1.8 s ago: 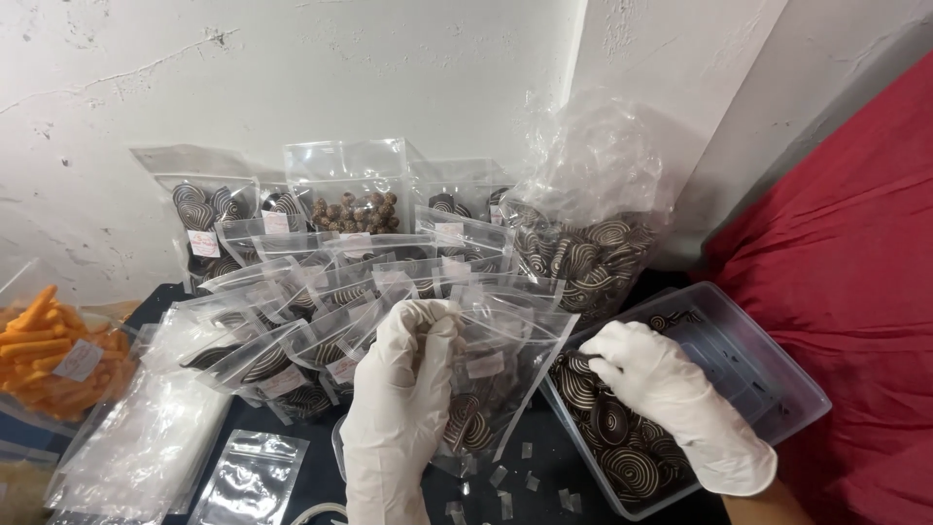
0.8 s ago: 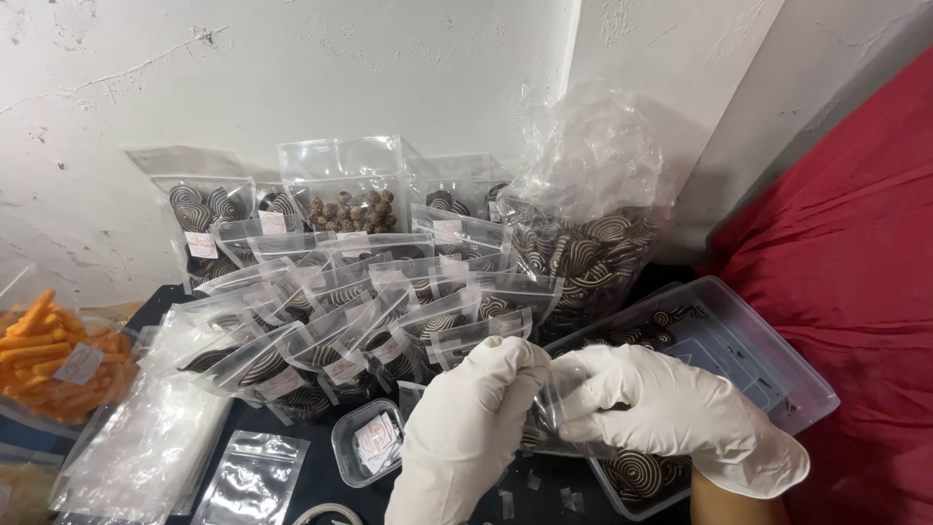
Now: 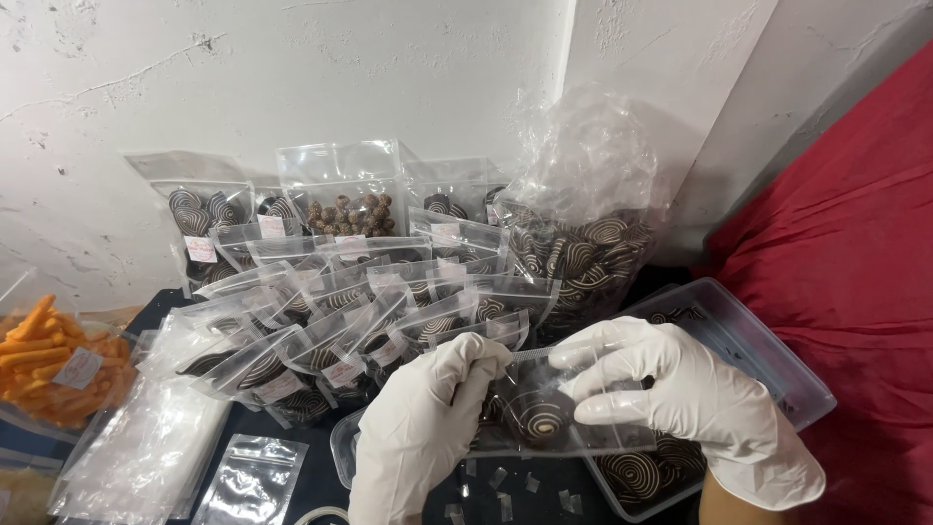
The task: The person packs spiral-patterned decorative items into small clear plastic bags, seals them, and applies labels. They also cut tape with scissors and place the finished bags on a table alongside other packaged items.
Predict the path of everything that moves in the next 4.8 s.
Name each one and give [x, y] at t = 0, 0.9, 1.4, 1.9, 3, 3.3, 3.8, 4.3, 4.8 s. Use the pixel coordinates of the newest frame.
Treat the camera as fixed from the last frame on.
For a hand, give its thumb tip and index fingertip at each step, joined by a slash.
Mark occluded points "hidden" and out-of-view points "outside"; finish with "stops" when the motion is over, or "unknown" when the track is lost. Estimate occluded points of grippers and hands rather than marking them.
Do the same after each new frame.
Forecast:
clear zip bag: [542, 404] [553, 377] [550, 360] [554, 363] [558, 320] [540, 335] [534, 379] [506, 357] [499, 357]
dark spiral-patterned disc: [539, 419] [549, 382] [546, 376] [543, 376] [555, 339] [541, 359] [512, 407] [490, 381] [485, 384]
left hand: [485, 362]/[506, 359] [480, 350]/[493, 352] [571, 432]/[501, 291] [580, 417]/[526, 294] [502, 371]/[431, 258] [497, 368]/[375, 260] [487, 357]/[502, 345] [440, 349]/[457, 345] [435, 349]/[452, 339]
right hand: [578, 419]/[565, 396] [733, 412]/[628, 334] [587, 348]/[551, 334] [583, 371]/[555, 330] [614, 338]/[593, 303] [609, 356]/[581, 347] [581, 413]/[554, 402] [650, 332]/[621, 308] [630, 379]/[639, 384]

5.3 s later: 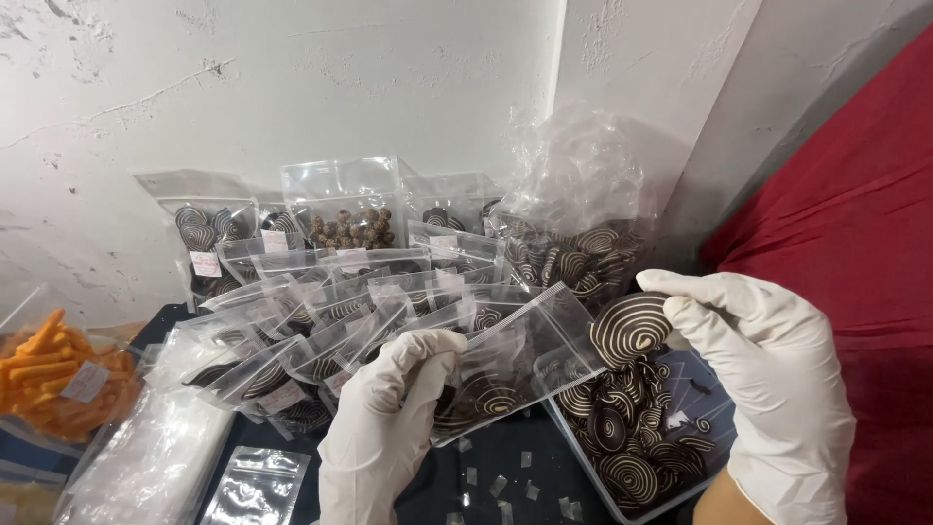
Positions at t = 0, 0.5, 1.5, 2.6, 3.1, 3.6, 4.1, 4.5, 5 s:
clear zip bag: [503, 372] [510, 367] [524, 383] [539, 369] [546, 383] [541, 383] [536, 381] stops
dark spiral-patterned disc: [487, 400] [483, 397] [500, 409] [525, 400] [531, 411] [522, 410] stops
dark spiral-patterned disc: [631, 328] [637, 301] [578, 344] [561, 354] [577, 368] [566, 363] [556, 370] [555, 373] [545, 361]
left hand: [439, 357]/[461, 351] [435, 354]/[454, 348] [457, 358]/[478, 350] [528, 427]/[513, 352] [531, 432]/[523, 359] [520, 430]/[513, 361] [526, 422]/[518, 356] [534, 419]/[520, 354] [545, 386]/[541, 338]
right hand: [669, 296]/[656, 275] [683, 277]/[670, 254] [620, 330]/[603, 314] [595, 354]/[583, 331] [604, 374]/[598, 340] [602, 361]/[581, 349] [603, 368]/[567, 360] [594, 379]/[568, 358] [571, 373]/[581, 335]

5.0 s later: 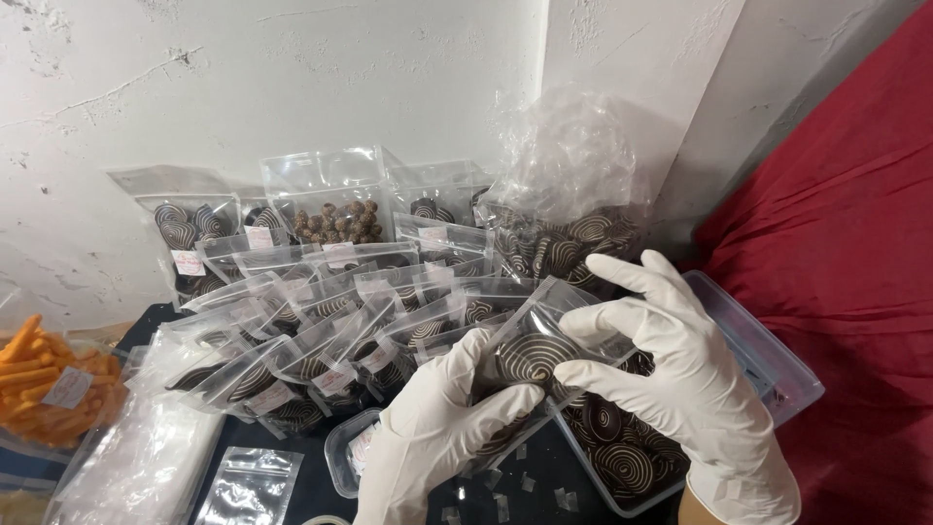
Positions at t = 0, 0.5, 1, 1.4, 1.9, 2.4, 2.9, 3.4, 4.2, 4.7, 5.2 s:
clear zip bag: [525, 375] [516, 380] [522, 366] [520, 374] [538, 302] [544, 294] [539, 297] [524, 313] [534, 339] [448, 376] [465, 398]
dark spiral-patterned disc: [514, 406] [509, 408] [512, 397] [506, 415] [526, 329] [522, 321] [514, 323] [499, 347] hidden hidden [456, 420]
dark spiral-patterned disc: [534, 360] [527, 370] [530, 362] [520, 372] [554, 293] [553, 287] [548, 291] [528, 309] [483, 335] [442, 358] [468, 372]
left hand: [534, 387]/[530, 335] [478, 347]/[506, 353] [479, 356]/[499, 352] [472, 356]/[492, 360] [479, 360]/[456, 285] [455, 340]/[436, 306] [439, 332]/[425, 310] [499, 379]/[452, 273] [571, 392]/[508, 280] [440, 416]/[426, 270] [434, 275]/[510, 236]
right hand: [560, 372]/[571, 332] [569, 355]/[568, 351] [584, 350]/[585, 346] [590, 353]/[587, 352] [638, 306]/[638, 296] [640, 303]/[639, 294] [631, 308]/[629, 302] [609, 319]/[609, 321] [563, 355]/[545, 323] [589, 360]/[576, 323] [570, 393]/[568, 360]

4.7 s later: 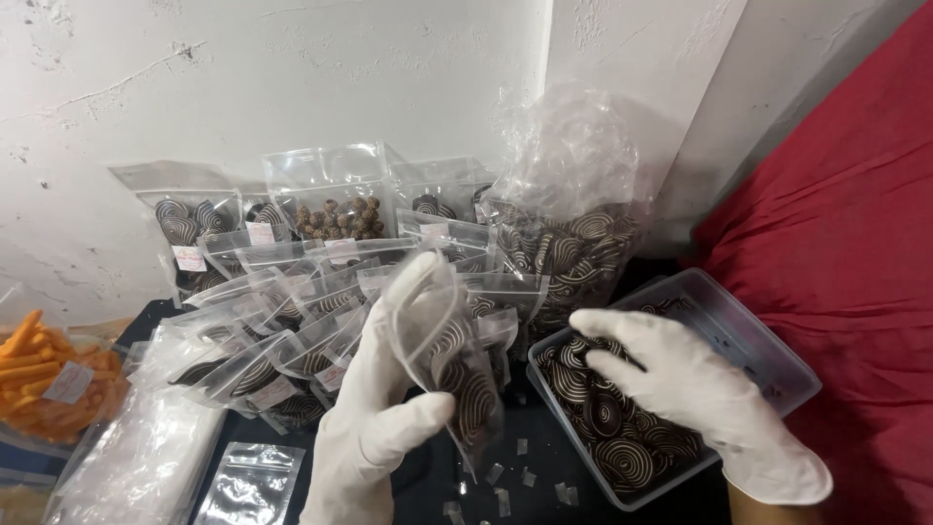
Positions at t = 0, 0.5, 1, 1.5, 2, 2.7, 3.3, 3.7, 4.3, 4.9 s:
clear zip bag: [455, 365] [470, 388] [467, 401] [492, 402] [505, 409] [523, 374] [509, 372] [515, 384] [505, 363] [513, 378]
dark spiral-patterned disc: hidden [461, 410] [446, 422] [458, 429] [467, 425] [490, 383] [480, 388] [477, 394] [473, 377] hidden
dark spiral-patterned disc: [449, 347] [473, 362] [478, 381] [505, 400] [508, 404] [529, 366] [514, 368] [506, 391] [502, 363] [512, 380]
dark spiral-patterned disc: hidden [574, 374] [642, 289] [583, 300] [557, 364] [567, 332] [566, 351] [552, 382] [546, 343] [550, 368]
left hand: [449, 401]/[432, 262] [440, 266]/[514, 229] [436, 323]/[524, 300] [480, 338]/[544, 365] [514, 330]/[568, 370] [493, 361]/[520, 333] [475, 346]/[515, 331] [473, 355]/[509, 338] [463, 337]/[501, 315] [477, 345]/[513, 327]
right hand: [590, 354]/[578, 317] [571, 387]/[569, 355] [633, 313]/[639, 235] [615, 269]/[596, 256] [582, 307]/[542, 318] [579, 305]/[561, 294] [575, 320]/[565, 302] [575, 330]/[565, 322] [581, 316]/[571, 296] [579, 336]/[566, 317]

